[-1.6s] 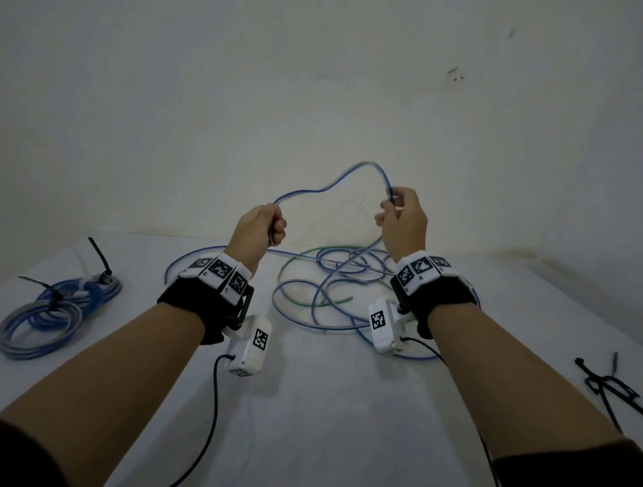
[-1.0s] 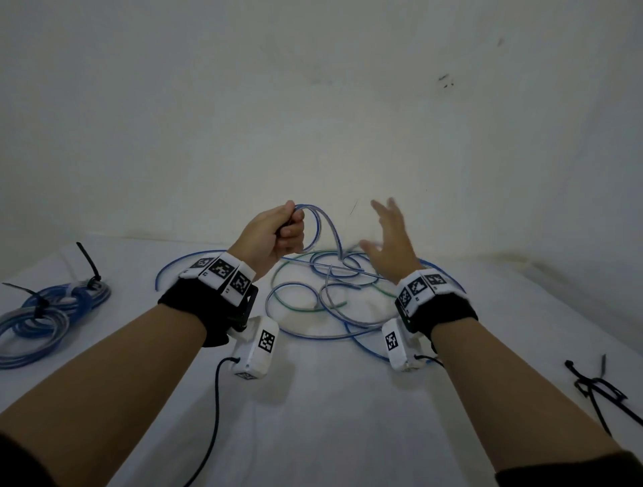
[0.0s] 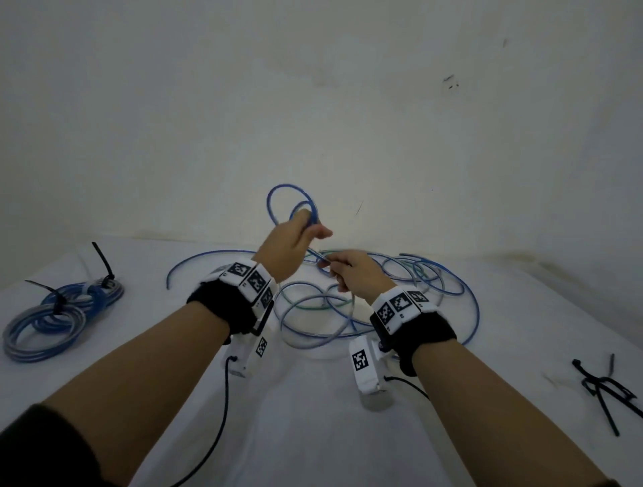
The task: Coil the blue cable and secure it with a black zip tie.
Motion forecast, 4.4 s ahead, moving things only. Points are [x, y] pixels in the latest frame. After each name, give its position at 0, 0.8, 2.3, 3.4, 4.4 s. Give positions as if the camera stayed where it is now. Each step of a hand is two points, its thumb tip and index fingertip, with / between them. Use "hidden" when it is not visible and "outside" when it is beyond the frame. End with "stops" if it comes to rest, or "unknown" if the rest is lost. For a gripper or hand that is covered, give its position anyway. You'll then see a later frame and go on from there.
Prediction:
blue cable: [309, 231] [333, 256] [322, 208] [334, 263] [368, 249]
left hand: [317, 223]/[320, 233] [280, 257]/[267, 271] [282, 192]/[292, 200] [332, 247]/[334, 263] [352, 222]/[378, 233]
right hand: [333, 262]/[319, 266] [363, 259]/[357, 259] [372, 249]/[368, 249] [347, 228]/[348, 238] [386, 265]/[391, 258]

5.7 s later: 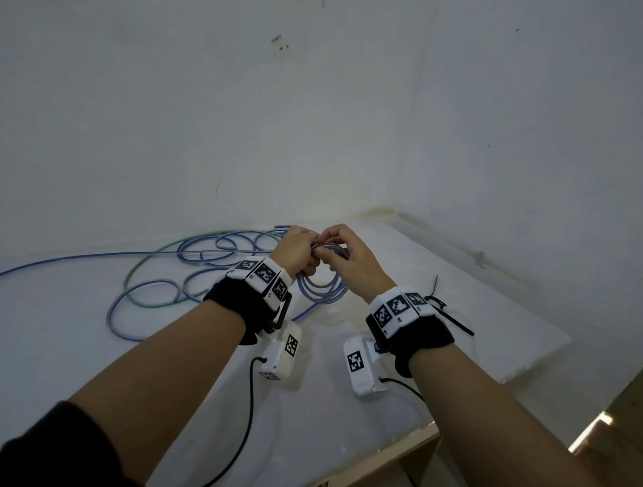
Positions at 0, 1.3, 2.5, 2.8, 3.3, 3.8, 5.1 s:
blue cable: [323, 276] [300, 251] [412, 272] [409, 271] [397, 261] [336, 247] [148, 255]
black zip tie: [423, 317] [423, 317] [423, 317] [423, 317] [424, 310] [381, 251] [173, 211]
left hand: [312, 237]/[315, 243] [288, 227]/[295, 214] [404, 241]/[419, 261] [403, 240]/[408, 256] [390, 234]/[396, 249] [326, 223]/[333, 237] [135, 230]/[145, 248]
right hand: [316, 250]/[318, 242] [313, 232]/[304, 226] [426, 238]/[423, 243] [436, 254]/[431, 260] [428, 318]/[441, 316] [391, 248]/[377, 242] [159, 226]/[157, 231]

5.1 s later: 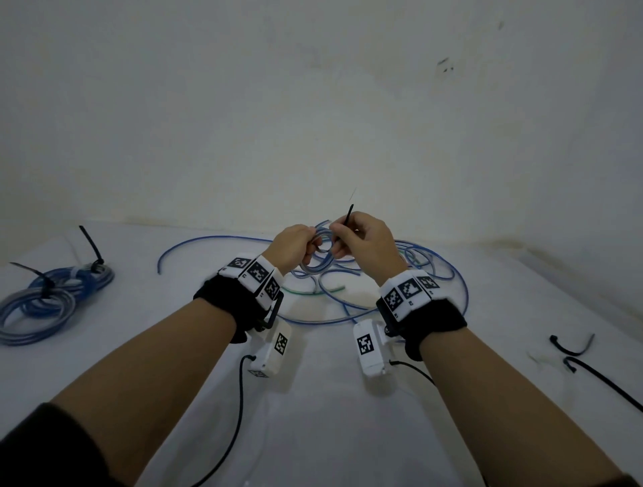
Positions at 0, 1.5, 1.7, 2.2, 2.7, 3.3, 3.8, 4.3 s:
blue cable: [320, 250] [306, 252] [305, 250] [304, 254] stops
black zip tie: [348, 216] [321, 220] [317, 226] [310, 228] [310, 228] [313, 229] [314, 230] [318, 234]
left hand: [310, 226]/[318, 243] [300, 226]/[301, 226] [302, 224]/[303, 221] [300, 223]/[302, 222] [305, 226]/[304, 225] [308, 228]/[308, 225] [308, 228]/[308, 226] [312, 229]/[312, 229]
right hand: [335, 226]/[333, 231] [323, 222]/[325, 216] [323, 218]/[313, 228] [317, 228]/[320, 234] [318, 230]/[319, 235] [319, 229]/[315, 224] [320, 232]/[312, 222] [321, 230]/[321, 238]

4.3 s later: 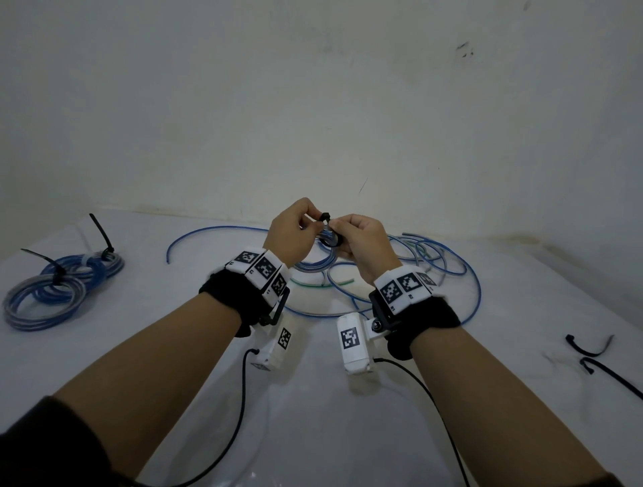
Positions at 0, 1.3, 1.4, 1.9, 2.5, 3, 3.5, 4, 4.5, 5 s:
blue cable: [315, 249] [326, 261] [329, 261] [325, 257] [316, 260] [312, 263] [286, 238] [226, 238] [78, 262] [16, 321]
black zip tie: [329, 226] [346, 222] [347, 223] [341, 213] [329, 218] [328, 214] [282, 200] [227, 193] [107, 214] [30, 269]
left hand: [322, 221]/[322, 221] [329, 231]/[337, 231] [330, 231]/[338, 232] [323, 219]/[332, 219] [317, 216]/[322, 218] [317, 227]/[320, 227] [279, 205]/[281, 202] [208, 209]/[224, 201] [53, 239]/[64, 238] outside
right hand: [332, 222]/[331, 230] [345, 217]/[345, 223] [345, 216]/[345, 222] [335, 210]/[337, 218] [328, 211]/[329, 219] [323, 222]/[325, 224] [301, 201]/[307, 210] [233, 221]/[235, 221] [93, 257]/[103, 254] [35, 310]/[45, 302]

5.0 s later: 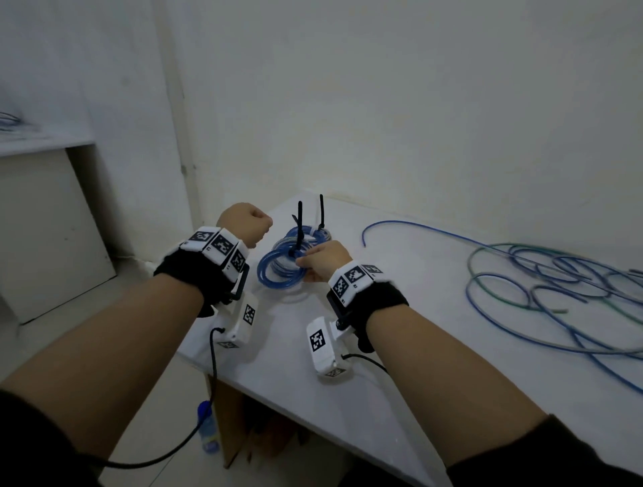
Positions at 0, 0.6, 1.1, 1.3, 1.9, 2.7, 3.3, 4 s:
black zip tie: [299, 231] [313, 235] stops
blue cable: hidden hidden [566, 296] [559, 298] [609, 204] [627, 199] [635, 209] [584, 220]
left hand: [270, 220]/[271, 227] [451, 204]/[455, 207] [542, 271]/[538, 276] [540, 272]/[527, 287] [532, 275]/[541, 280] [547, 207]/[555, 218] [569, 255]/[586, 264] [555, 176]/[581, 174]
right hand: [294, 262]/[299, 257] [471, 259]/[469, 264] [556, 353]/[551, 344] [565, 308]/[563, 307] outside [626, 231]/outside outside [601, 260]/[585, 248]

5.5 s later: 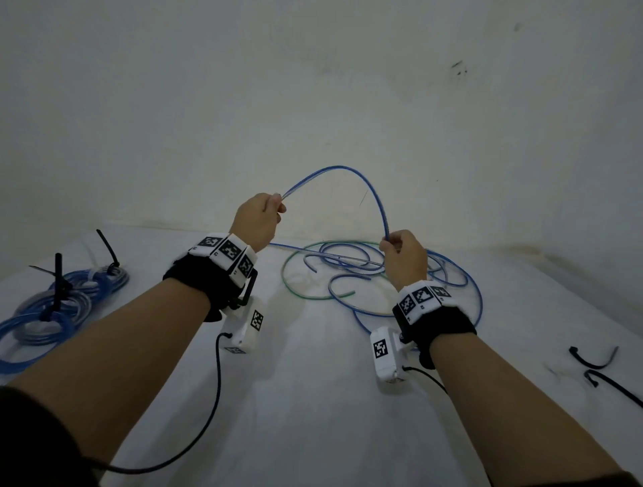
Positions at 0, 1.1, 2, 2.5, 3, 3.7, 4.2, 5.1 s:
blue cable: [347, 171] [336, 202] [276, 231] [297, 217] [292, 202] [318, 252] [332, 248] [321, 236]
left hand: [275, 191]/[283, 212] [278, 211]/[285, 229] [239, 188]/[247, 204] [272, 178]/[280, 190] [221, 158]/[236, 166] [316, 234]/[314, 243] [292, 236]/[290, 263] [301, 198]/[309, 216]
right hand: [387, 239]/[388, 238] [357, 268]/[373, 238] [313, 291]/[311, 285] [299, 264]/[299, 253] [338, 264]/[338, 264] [324, 257]/[317, 259] [341, 238]/[325, 238] [346, 239]/[341, 241]

